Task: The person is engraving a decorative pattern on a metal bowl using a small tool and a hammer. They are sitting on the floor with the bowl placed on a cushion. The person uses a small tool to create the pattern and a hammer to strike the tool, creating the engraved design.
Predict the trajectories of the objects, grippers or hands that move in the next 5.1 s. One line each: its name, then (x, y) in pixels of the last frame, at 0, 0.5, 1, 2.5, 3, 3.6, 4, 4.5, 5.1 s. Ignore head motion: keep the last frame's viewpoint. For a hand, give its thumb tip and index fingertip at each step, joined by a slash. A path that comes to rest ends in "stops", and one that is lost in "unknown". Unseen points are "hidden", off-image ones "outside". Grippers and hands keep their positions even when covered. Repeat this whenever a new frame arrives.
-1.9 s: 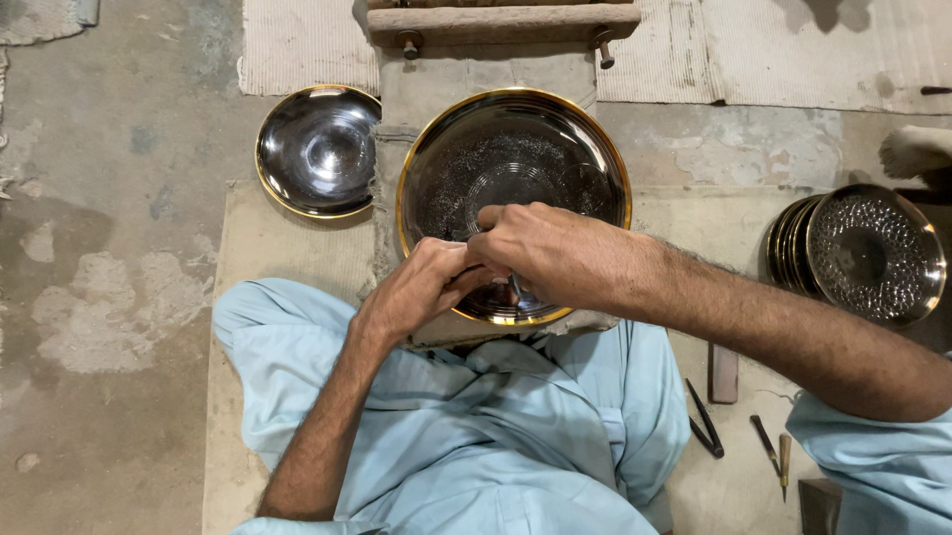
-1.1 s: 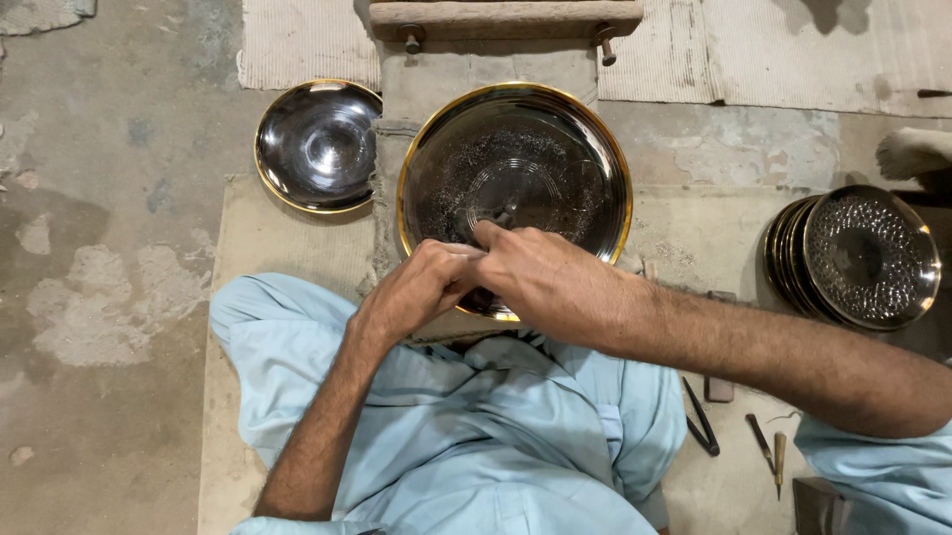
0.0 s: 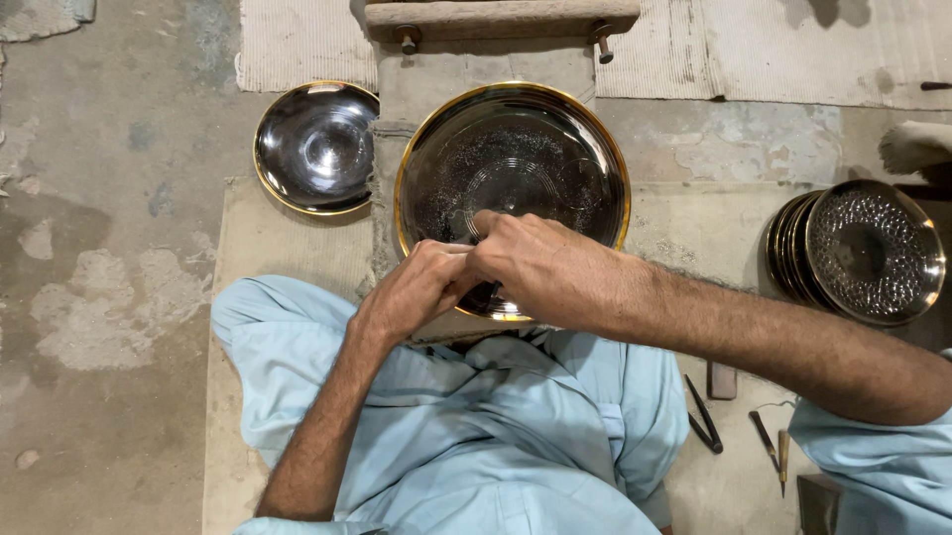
small metal engraving compass: hidden hidden hidden hidden hidden hidden (474, 269) (485, 276) (437, 224)
left hand: (476, 283)/(491, 273) (472, 285)/(488, 272) (471, 285)/(487, 274) (476, 285)/(499, 258) (486, 283)/(496, 268) (490, 287)/(497, 273) (472, 296)/(476, 278) (414, 199)/(406, 171) (413, 204)/(404, 173)
right hand: (514, 279)/(463, 285) (511, 281)/(490, 278) (513, 286)/(466, 285) (476, 288)/(460, 236) (497, 279)/(508, 253) (504, 262)/(477, 246) (504, 290)/(504, 287) (522, 328)/(525, 313) (469, 267)/(476, 262)

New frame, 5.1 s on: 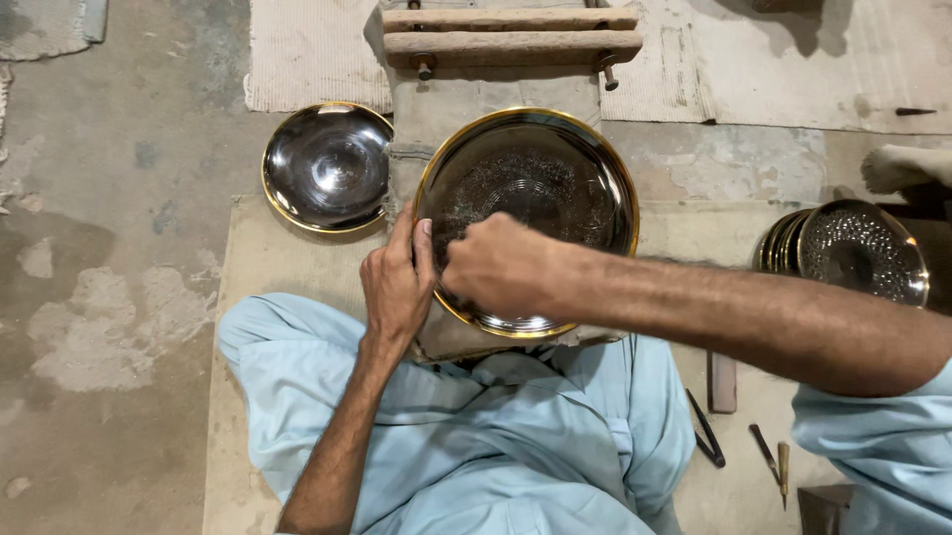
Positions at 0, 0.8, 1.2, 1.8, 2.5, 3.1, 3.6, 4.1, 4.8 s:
small metal engraving compass: (448, 242) (484, 244) (511, 280) (527, 279) (549, 277) (542, 272) (543, 272) (527, 243) (523, 245)
left hand: (424, 223)/(415, 193) (423, 225)/(417, 196) (424, 226)/(418, 195) (423, 226)/(419, 203) (499, 278)/(499, 245) (535, 284)/(531, 272) (537, 283)/(534, 271) (533, 290)/(529, 273) (483, 259)/(488, 239)
right hand: (479, 284)/(486, 279) (509, 290)/(517, 290) (531, 317)/(535, 315) (493, 326)/(503, 324) (567, 280)/(549, 268) (550, 277)/(528, 265) (553, 278)/(529, 266) (563, 281)/(540, 268) (558, 301)/(538, 282)

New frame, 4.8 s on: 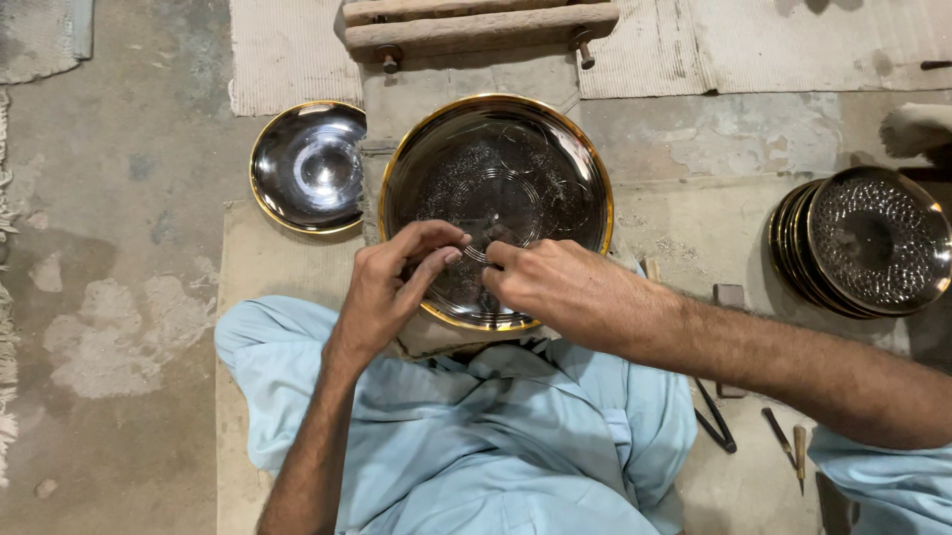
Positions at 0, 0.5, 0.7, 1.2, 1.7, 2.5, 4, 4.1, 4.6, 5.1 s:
left hand: (452, 254)/(457, 233) (470, 277)/(475, 253) (475, 287)/(479, 260) (478, 296)/(477, 288) (452, 259)/(461, 232) (467, 285)/(474, 255) (452, 295)/(449, 286) (456, 292)/(452, 285) (472, 280)/(474, 265) (475, 280)/(479, 261)
right hand: (531, 293)/(510, 274) (521, 289)/(501, 273) (520, 289)/(502, 275) (502, 288)/(492, 276) (485, 296)/(492, 271) (480, 292)/(481, 264) (469, 294)/(461, 284) (470, 291)/(460, 283) (482, 274)/(468, 268) (480, 271)/(470, 274)

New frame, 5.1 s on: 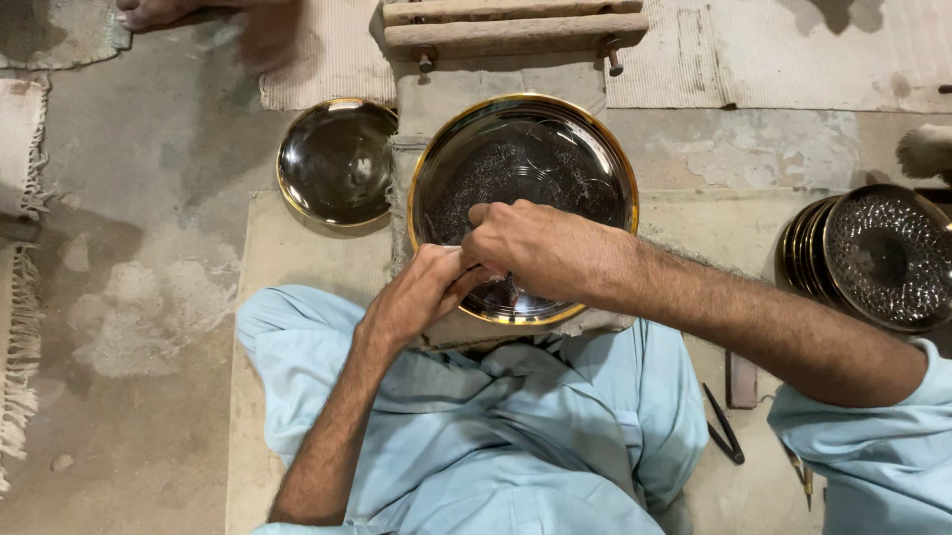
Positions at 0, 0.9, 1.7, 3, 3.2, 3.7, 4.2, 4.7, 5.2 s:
small metal engraving compass: hidden hidden (511, 231) hidden hidden (434, 232) (477, 239) (483, 243) (498, 248)
left hand: (494, 276)/(499, 258) (491, 274)/(496, 260) (488, 289)/(502, 277) (416, 221)/(418, 209) (412, 225)/(416, 211) (413, 227)/(411, 201) (414, 227)/(410, 202) stops
right hand: (502, 267)/(491, 269) (512, 274)/(477, 252) (518, 298)/(513, 274) (506, 313)/(501, 298) (502, 326)/(514, 322) (461, 274)/(474, 273) (500, 280)/(506, 272) (511, 282)/(518, 278) (496, 267)/(503, 265)

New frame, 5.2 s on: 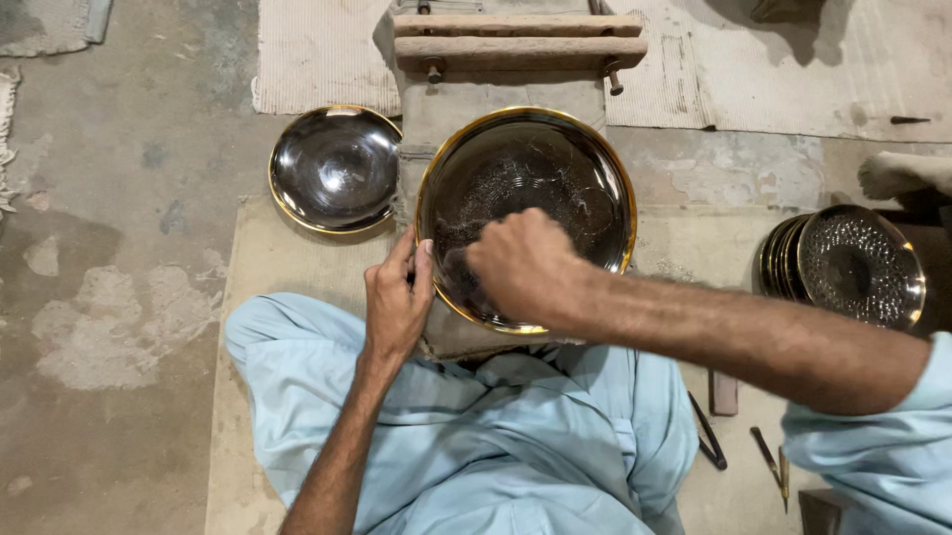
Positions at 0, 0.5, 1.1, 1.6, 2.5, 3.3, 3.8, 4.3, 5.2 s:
small metal engraving compass: (510, 260) (526, 265) (557, 275) (547, 279) (551, 274) (529, 253) (525, 246) (512, 248) (508, 270)
left hand: (426, 244)/(422, 217) (433, 255)/(425, 271) (491, 335)/(487, 315) (535, 295)/(540, 254) (542, 285)/(545, 273) (523, 288)/(528, 267) (522, 294)/(527, 269) (509, 299)/(514, 284) (509, 260)/(519, 238)
right hand: (507, 278)/(513, 276) (546, 272)/(520, 258) (575, 270)/(554, 260) (571, 270)/(537, 266) (562, 271)/(526, 263) (562, 291)/(550, 277) (562, 295)/(543, 281) (551, 293)/(527, 266) (544, 291)/(524, 274)

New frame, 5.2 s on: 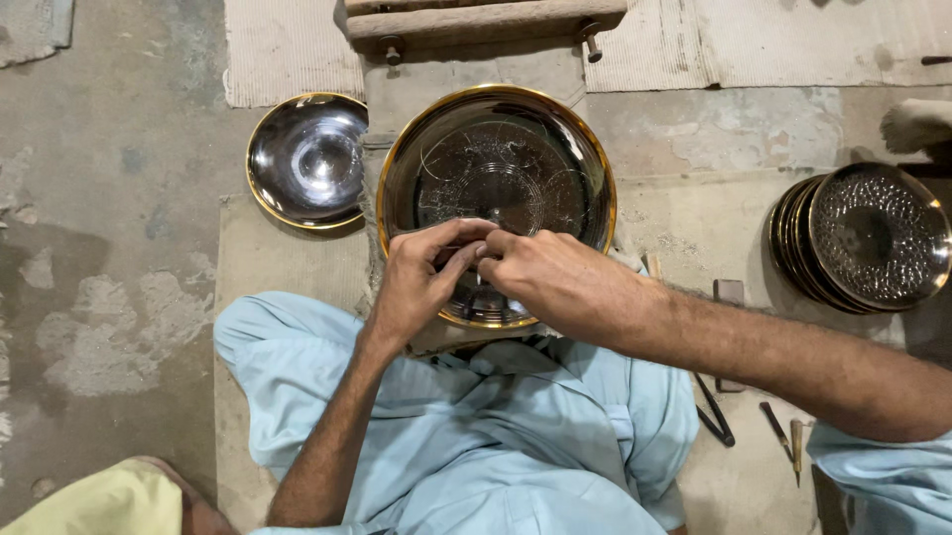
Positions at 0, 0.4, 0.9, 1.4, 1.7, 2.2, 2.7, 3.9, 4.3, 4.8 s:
small metal engraving compass: (480, 259) (481, 256) (484, 235) (455, 246) (469, 228) (470, 229) (438, 231) hidden hidden (461, 275)
left hand: (482, 248)/(490, 224) (480, 252)/(491, 226) (474, 278)/(480, 252) (464, 287)/(467, 272) (457, 290)/(457, 266) (449, 288)/(459, 274) (467, 282)/(460, 270) (459, 284)/(477, 265) (446, 272)/(454, 277) (395, 203)/(385, 173)
right hand: (518, 279)/(497, 261) (520, 276)/(498, 258) (510, 275)/(495, 255) (496, 281)/(455, 289) (475, 294)/(478, 286) (469, 297)/(471, 289) (484, 275)/(457, 253) (434, 293)/(405, 216) (440, 277)/(452, 250) (499, 318)/(492, 295)

